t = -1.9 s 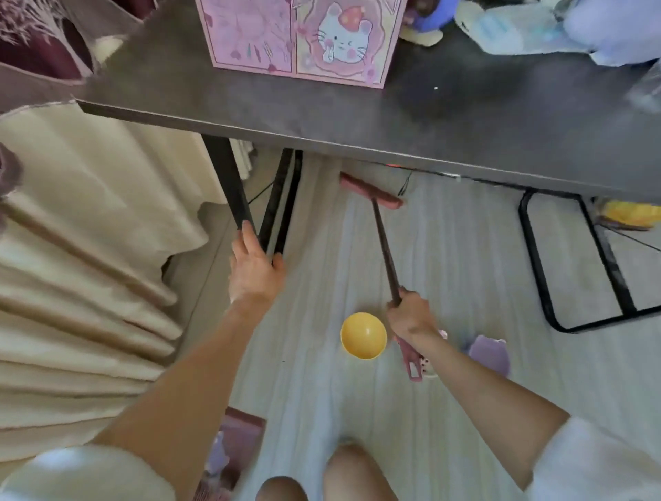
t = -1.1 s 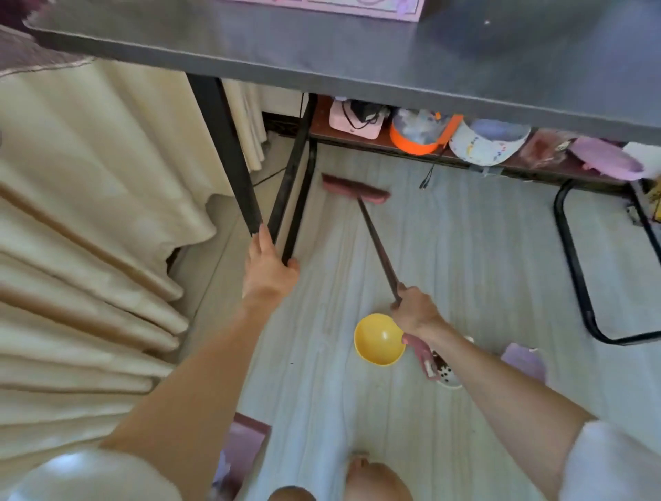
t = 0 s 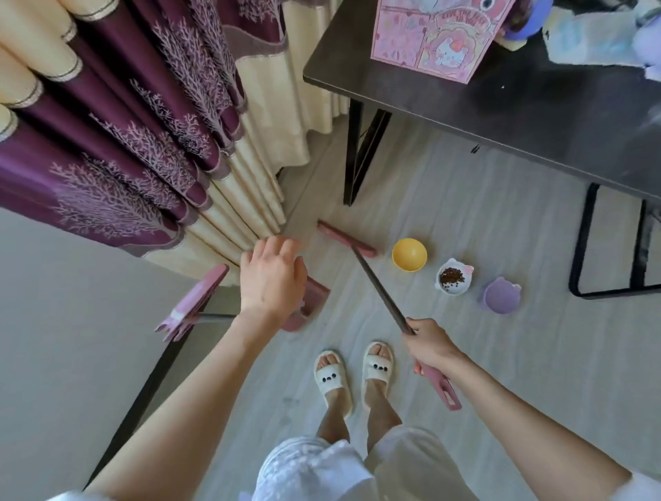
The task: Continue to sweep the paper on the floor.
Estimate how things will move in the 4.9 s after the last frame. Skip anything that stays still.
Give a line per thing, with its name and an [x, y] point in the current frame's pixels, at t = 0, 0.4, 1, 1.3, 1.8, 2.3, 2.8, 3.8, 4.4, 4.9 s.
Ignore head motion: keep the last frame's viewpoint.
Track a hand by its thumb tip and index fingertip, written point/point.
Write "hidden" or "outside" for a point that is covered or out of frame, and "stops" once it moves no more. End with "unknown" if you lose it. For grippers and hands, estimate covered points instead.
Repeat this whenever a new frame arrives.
pink broom with metal handle: [382, 291] [359, 289] [340, 273] [335, 275] [334, 360] [334, 359] [272, 424] [326, 438] [365, 370] outside
pink long-handled dustpan: [303, 305] [282, 298] [272, 298] [269, 311] [287, 388] [272, 417] [248, 484] outside [268, 463] outside
left hand: [292, 259]/[293, 246] [231, 275]/[219, 283] [224, 284]/[219, 306] [227, 320]/[219, 346] [242, 415]/[240, 440] [215, 489]/outside outside outside outside outside
right hand: [407, 333]/[397, 335] [382, 321]/[376, 326] [382, 293]/[372, 299] [367, 293]/[363, 299] [373, 356]/[372, 366] [369, 361]/[367, 372] [303, 420]/[302, 432] [364, 431]/[364, 451] [392, 377]/[396, 387] [335, 495]/outside

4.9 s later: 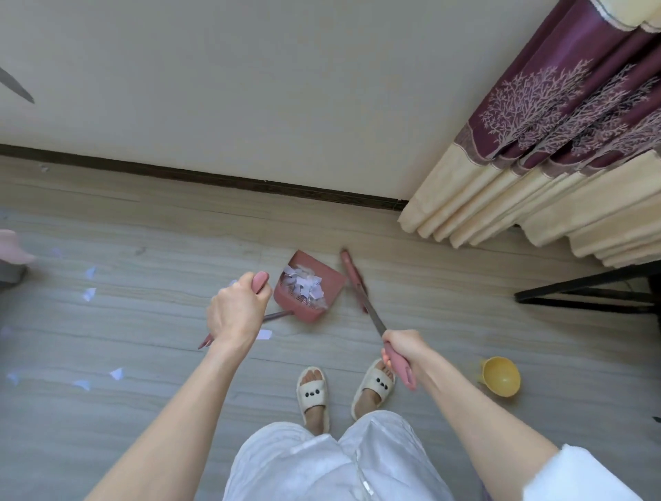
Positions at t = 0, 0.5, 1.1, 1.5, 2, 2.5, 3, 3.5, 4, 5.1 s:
pink broom with metal handle: [374, 316] [243, 317] [213, 338] [197, 380] outside outside outside [142, 442] [89, 490] outside
pink long-handled dustpan: [308, 287] [136, 328] [96, 400] [97, 482] outside outside outside outside outside outside
left hand: [256, 279]/[255, 296] [79, 361]/[85, 385] [42, 470]/[66, 481] outside outside outside outside outside outside outside
right hand: [390, 341]/[392, 342] [270, 329]/[268, 330] [231, 334]/[248, 336] [238, 372]/[238, 369] outside outside outside [165, 395]/[172, 389] [127, 423]/[135, 421] outside

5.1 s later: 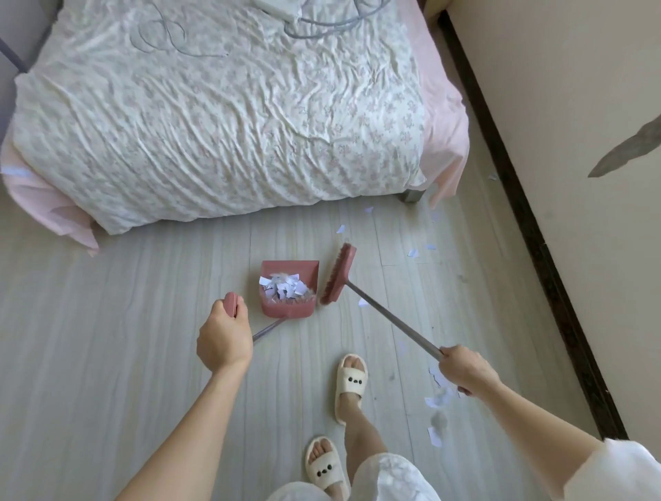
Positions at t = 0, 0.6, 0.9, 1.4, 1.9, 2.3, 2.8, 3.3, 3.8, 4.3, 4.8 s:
pink broom with metal handle: [396, 321] [384, 238] [420, 281] [408, 233] [398, 209] [408, 225] [443, 247] [467, 185] [464, 241] [438, 304] [410, 286]
pink long-handled dustpan: [288, 289] [308, 188] [338, 179] [353, 163] [345, 159] [361, 156] [387, 188] [423, 169] [421, 173] [395, 196] [382, 182]
left hand: [232, 298]/[231, 320] [283, 189]/[276, 205] [309, 174]/[300, 190] [319, 157]/[309, 173] [329, 148]/[317, 164] [365, 156]/[352, 163] [386, 161]/[371, 167] [418, 144]/[403, 153] [416, 143]/[403, 152] [387, 165]/[371, 173] [364, 162]/[351, 169]
right hand: [456, 363]/[441, 367] [420, 267]/[415, 275] [471, 327]/[454, 332] [435, 271]/[425, 273] [415, 233]/[405, 237] [424, 253]/[415, 255] [442, 271]/[440, 272] [476, 211]/[470, 207] [466, 270]/[463, 265] [430, 336]/[425, 326] [423, 323]/[408, 315]

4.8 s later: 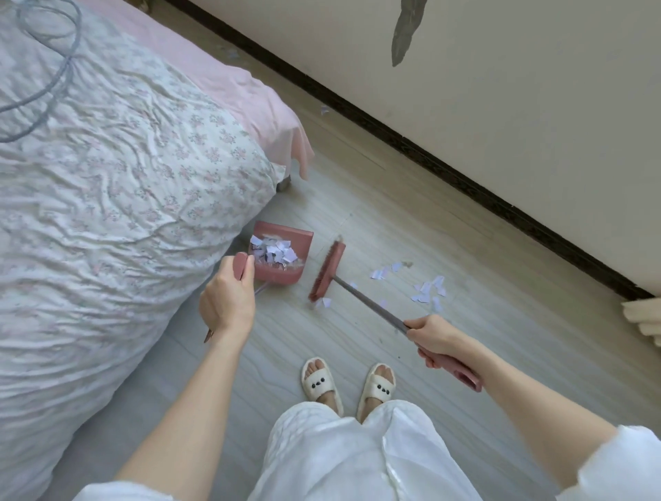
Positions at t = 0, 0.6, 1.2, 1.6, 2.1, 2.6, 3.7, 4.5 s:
pink broom with metal handle: [378, 309] [429, 325] [448, 327] [483, 322] [477, 291] [508, 339] [555, 369] [481, 321]
pink long-handled dustpan: [279, 254] [327, 283] [362, 268] [386, 273] [412, 270] [435, 275] [454, 277] [446, 268]
cluster of white paper scraps: [430, 290] [430, 290] [430, 290] [430, 290] [430, 290] [430, 290] [430, 290] [384, 287]
left hand: [247, 256]/[238, 267] [286, 276]/[273, 290] [329, 268]/[313, 281] [350, 267]/[335, 278] [378, 265]/[361, 272] [411, 260]/[391, 265] [450, 240]/[440, 235] [447, 241]/[441, 233]
right hand: [416, 334]/[398, 333] [473, 349]/[449, 344] [491, 356]/[468, 352] [522, 353]/[500, 348] [505, 321]/[486, 316] [536, 381]/[517, 363] [573, 398]/[558, 398] [519, 372]/[505, 372]

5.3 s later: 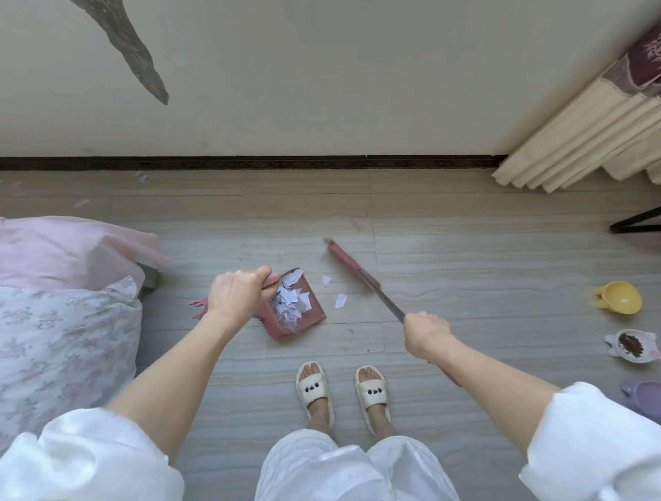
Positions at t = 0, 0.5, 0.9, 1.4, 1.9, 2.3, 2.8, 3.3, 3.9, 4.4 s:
pink broom with metal handle: [387, 302] [366, 313] [383, 304] [332, 318] [362, 270] [371, 243] [333, 289] [348, 280] [344, 302] [364, 304]
pink long-handled dustpan: [290, 307] [283, 308] [270, 313] [267, 314] [255, 301] [261, 286] [265, 292] [261, 297] [260, 296] [260, 284]
cluster of white paper scraps: [292, 301] [286, 302] [275, 309] [270, 310] [262, 298] [265, 286] [269, 290] [266, 291] [261, 290] [267, 281]
left hand: [267, 287]/[254, 287] [255, 287]/[243, 286] [238, 294]/[225, 293] [237, 295]/[221, 297] [229, 277]/[211, 285] [239, 244]/[228, 259] [242, 248]/[228, 263] [231, 257]/[218, 272] [232, 250]/[220, 269] [238, 256]/[221, 272]
right hand: [420, 332]/[411, 324] [417, 346]/[416, 351] [425, 337]/[419, 340] [377, 339]/[375, 346] [394, 297]/[392, 301] [394, 262]/[391, 265] [379, 299]/[379, 305] [400, 303]/[402, 311] [383, 328]/[386, 332] [403, 337]/[408, 344]

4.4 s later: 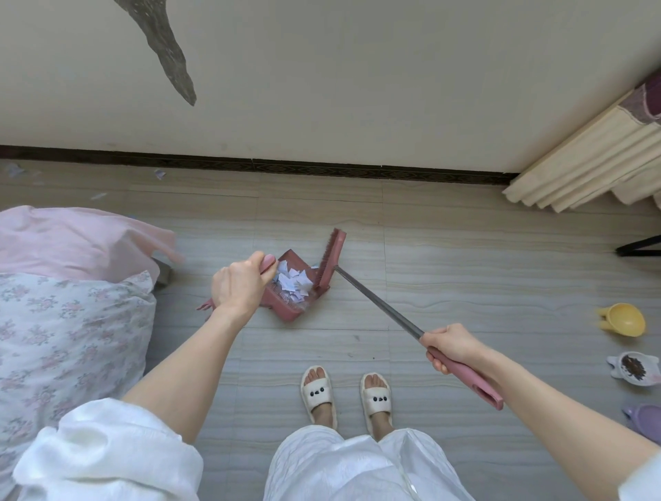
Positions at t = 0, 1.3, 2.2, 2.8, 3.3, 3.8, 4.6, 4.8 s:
pink broom with metal handle: [389, 311] [433, 482] outside outside [352, 499] [365, 374] [324, 298] [326, 289]
pink long-handled dustpan: [290, 286] [310, 463] [301, 439] [294, 467] [287, 463] [273, 364] [265, 279] [260, 279]
cluster of white paper scraps: [293, 283] [313, 460] [305, 437] [299, 465] [289, 462] [276, 361] [265, 275] [261, 275]
left hand: [272, 257]/[254, 272] [294, 402]/[273, 422] [292, 392]/[272, 404] [299, 420]/[280, 422] [277, 406]/[255, 408] [246, 315]/[223, 332] [254, 225]/[240, 241] [247, 226]/[235, 241]
right hand: [426, 345]/[432, 352] outside outside outside outside [384, 418]/[382, 424] [368, 334]/[368, 333] [362, 329]/[363, 325]

